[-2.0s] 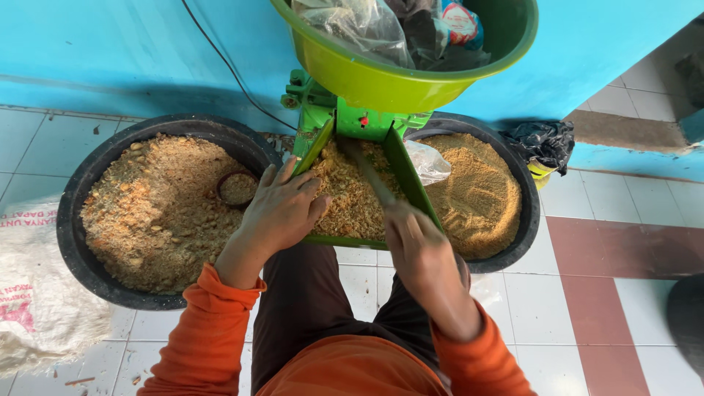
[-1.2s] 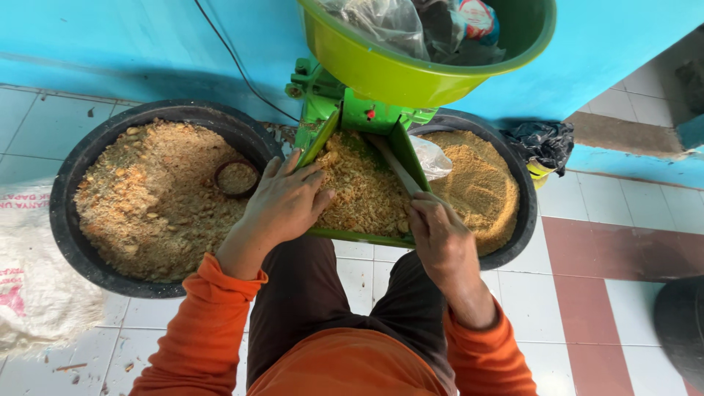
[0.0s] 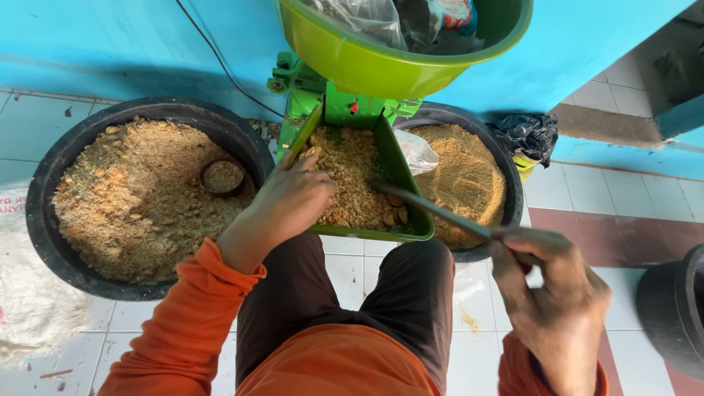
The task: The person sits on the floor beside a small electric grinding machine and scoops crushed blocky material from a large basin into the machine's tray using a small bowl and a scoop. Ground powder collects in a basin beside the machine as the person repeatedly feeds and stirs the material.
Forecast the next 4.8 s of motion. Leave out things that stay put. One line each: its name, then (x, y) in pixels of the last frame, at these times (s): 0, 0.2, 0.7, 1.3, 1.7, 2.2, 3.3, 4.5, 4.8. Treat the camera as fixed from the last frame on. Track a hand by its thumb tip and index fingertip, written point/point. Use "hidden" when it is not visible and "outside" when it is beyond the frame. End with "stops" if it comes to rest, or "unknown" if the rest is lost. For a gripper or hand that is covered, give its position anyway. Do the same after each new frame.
wooden spatula: (437, 211) (412, 187) (381, 166) (369, 179) (357, 175) (357, 185) (352, 179) (375, 170) (360, 168)
left hand: (328, 202)/(324, 196) (319, 194)/(318, 183) (321, 194)/(314, 185) (320, 193)/(311, 188) (322, 194)/(311, 187) (322, 192)/(311, 189) stops
right hand: (491, 244)/(508, 236) (447, 229)/(456, 224) (391, 204)/(399, 197) (396, 212)/(407, 207) (375, 220)/(386, 216) (365, 224)/(370, 217) (357, 222)/(363, 215) (380, 211)/(384, 201) (368, 211)/(372, 201)

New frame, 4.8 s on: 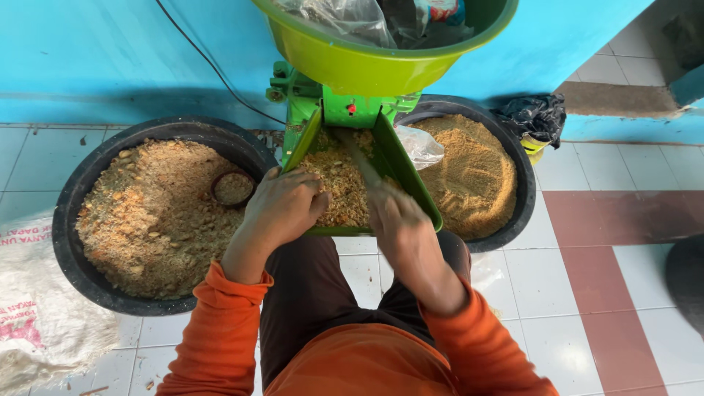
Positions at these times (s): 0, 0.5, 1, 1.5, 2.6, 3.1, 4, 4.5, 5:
wooden spatula: (363, 166) (421, 194) (380, 162) (375, 163) (385, 160) (422, 199) (383, 189) (365, 166) (357, 170)
right hand: (375, 207)/(378, 198) (463, 242)/(467, 225) (393, 199)/(394, 184) (391, 197)/(393, 184) (406, 192)/(406, 179) (482, 237)/(485, 213) (417, 229)/(424, 220) (377, 211)/(381, 199) (369, 221)/(372, 209)

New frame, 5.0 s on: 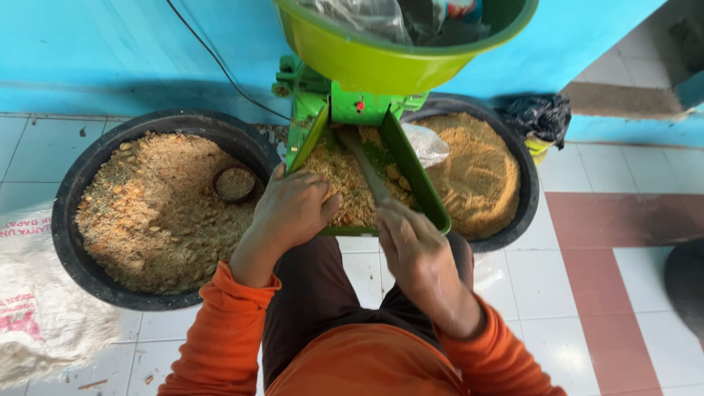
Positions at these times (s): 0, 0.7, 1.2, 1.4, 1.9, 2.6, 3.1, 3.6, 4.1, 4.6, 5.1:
wooden spatula: (367, 171) (415, 183) (410, 177) (455, 208) (398, 173) (389, 169) (410, 202) (367, 173) (368, 170) (443, 199) (409, 183)
right hand: (379, 223)/(382, 210) (452, 230)/(452, 216) (461, 224)/(468, 212) (519, 252)/(530, 230) (428, 215)/(432, 208) (403, 207)/(406, 198) (467, 247)/(470, 230) (384, 216)/(386, 204) (377, 212)/(377, 199) (505, 257)/(507, 237) (450, 233)/(452, 217)

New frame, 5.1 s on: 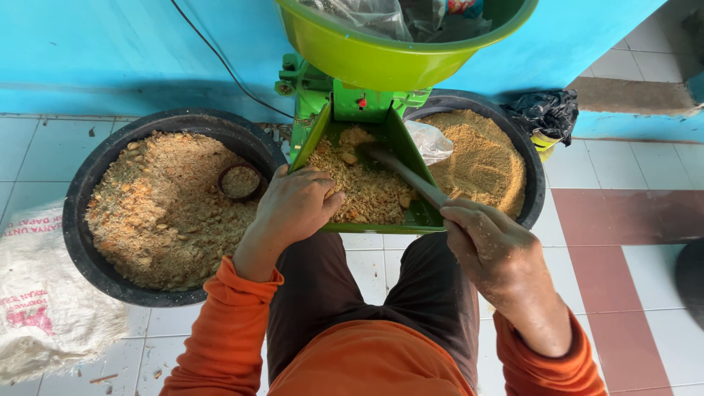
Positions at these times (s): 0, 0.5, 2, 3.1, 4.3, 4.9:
wooden spatula: (411, 178) (394, 177) (417, 199) (429, 182) (397, 159) (500, 233)
right hand: (453, 229)/(454, 212) (431, 223)/(434, 210) (459, 249)/(461, 237) (463, 219)/(468, 208) (420, 201)/(419, 190) (578, 269)/(578, 243)

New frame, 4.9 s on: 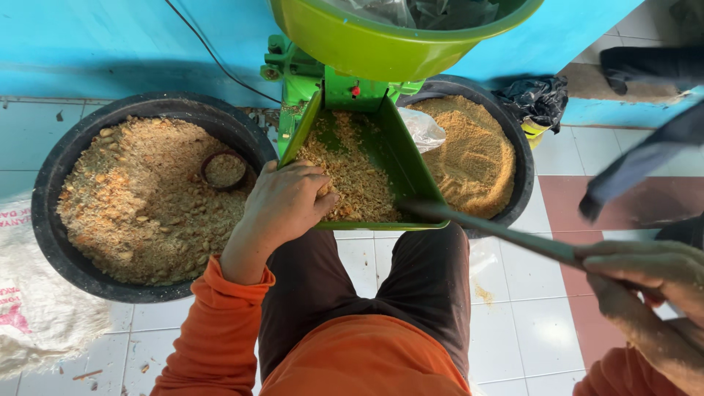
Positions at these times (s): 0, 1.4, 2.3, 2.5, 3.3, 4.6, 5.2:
wooden spatula: (500, 232) (454, 213) (370, 170) (389, 150) (477, 231) (427, 194) (402, 161)
left hand: (333, 197)/(323, 189) (333, 196)/(324, 189) (333, 193)/(323, 183) (328, 200)/(320, 183) (313, 165)/(313, 168) (332, 117)/(336, 122) (319, 139)/(321, 143)
right hand: (579, 270)/(582, 244) (532, 265)/(524, 241) (408, 214)/(408, 200) (420, 189)/(418, 175) (551, 275)/(550, 251) (456, 249)/(468, 244) (423, 208)/(430, 200)

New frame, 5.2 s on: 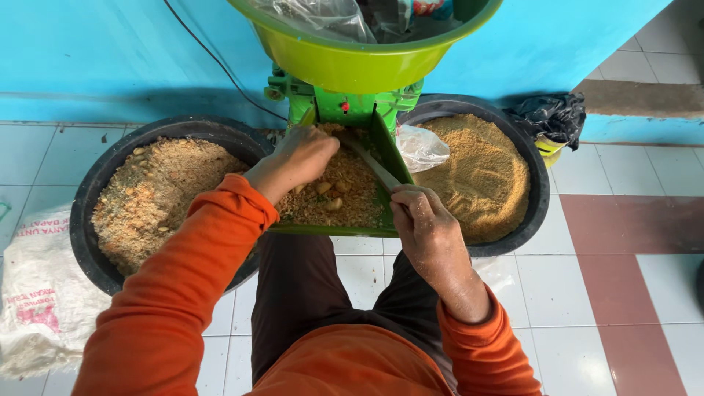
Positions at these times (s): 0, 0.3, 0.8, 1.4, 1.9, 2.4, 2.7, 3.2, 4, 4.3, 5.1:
wooden spatula: (376, 167) (375, 172) (366, 172) (356, 178) (348, 180) (374, 155) (367, 156) (360, 167) (442, 214) (400, 193) (391, 176)
left hand: (317, 153)/(319, 157) (329, 123)/(334, 120) (303, 153)/(304, 155) (298, 171)/(294, 171) (302, 179)/(294, 182) (297, 192)/(291, 181) (300, 184)/(294, 183) (301, 173)/(298, 174) (350, 151)/(354, 145) (315, 177)/(316, 180) (291, 187)/(288, 188)
right hand: (399, 212)/(403, 205) (397, 217)/(399, 210) (389, 219)/(395, 213) (367, 228)/(373, 222) (360, 232)/(365, 225) (398, 180)/(407, 178) (391, 181)/(398, 179) (370, 207)/(372, 203) (509, 271)/(525, 260) (438, 246)/(446, 239) (432, 208)/(441, 202)

